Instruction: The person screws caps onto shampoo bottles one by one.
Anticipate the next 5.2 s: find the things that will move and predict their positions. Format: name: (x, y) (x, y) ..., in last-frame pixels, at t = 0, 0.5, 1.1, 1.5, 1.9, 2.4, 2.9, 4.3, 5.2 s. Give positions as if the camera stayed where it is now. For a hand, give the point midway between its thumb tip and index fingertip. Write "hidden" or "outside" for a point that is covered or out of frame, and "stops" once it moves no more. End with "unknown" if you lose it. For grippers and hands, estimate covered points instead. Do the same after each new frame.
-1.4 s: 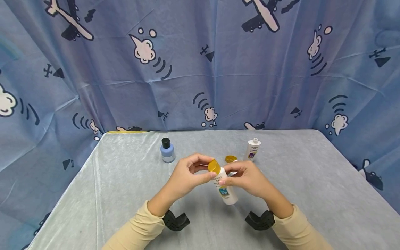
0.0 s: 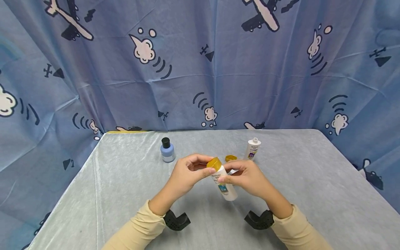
white shampoo bottle with teal label: (225, 184) (225, 186) (225, 188) (225, 189) (222, 184) (222, 181) (213, 160) (200, 151) (199, 152)
gold bottle cap: (214, 164) (215, 166) (216, 168) (216, 170) (214, 166) (214, 162) (207, 140) (200, 137) (200, 140)
left hand: (222, 166) (222, 167) (222, 168) (222, 168) (222, 165) (219, 163) (213, 142) (206, 138) (211, 134)
right hand: (225, 175) (225, 178) (225, 179) (225, 180) (223, 175) (223, 171) (216, 149) (207, 143) (212, 139)

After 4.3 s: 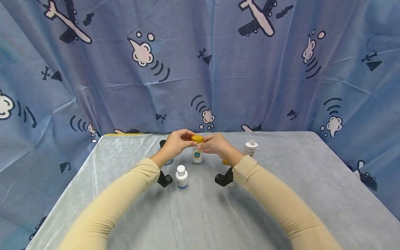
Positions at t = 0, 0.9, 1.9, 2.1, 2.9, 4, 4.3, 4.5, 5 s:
gold bottle cap: (226, 162) (226, 162) (226, 162) (226, 162) (226, 162) (230, 160) (229, 154) (230, 149) (227, 148)
left hand: (204, 140) (209, 136) (234, 149) (235, 151) (237, 157) (236, 161) (236, 154) (237, 149) (231, 148)
right hand: (204, 145) (210, 141) (242, 130) (251, 131) (264, 142) (253, 149) (254, 146) (255, 142) (249, 143)

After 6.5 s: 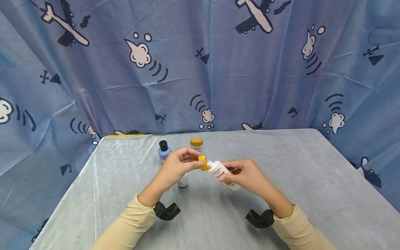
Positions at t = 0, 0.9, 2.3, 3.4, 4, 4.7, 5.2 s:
gold bottle cap: (202, 162) (206, 171) (208, 167) stops
left hand: (210, 160) (214, 169) (214, 164) (213, 163) (215, 166) stops

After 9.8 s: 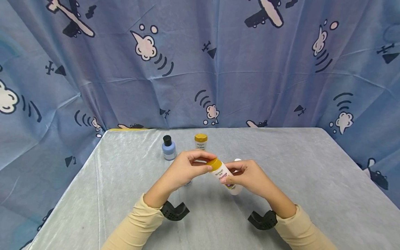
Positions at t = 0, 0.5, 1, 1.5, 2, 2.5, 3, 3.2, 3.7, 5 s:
white shampoo bottle with purple label: (227, 178) (228, 178) (227, 181) (227, 185) (227, 182) (225, 169) stops

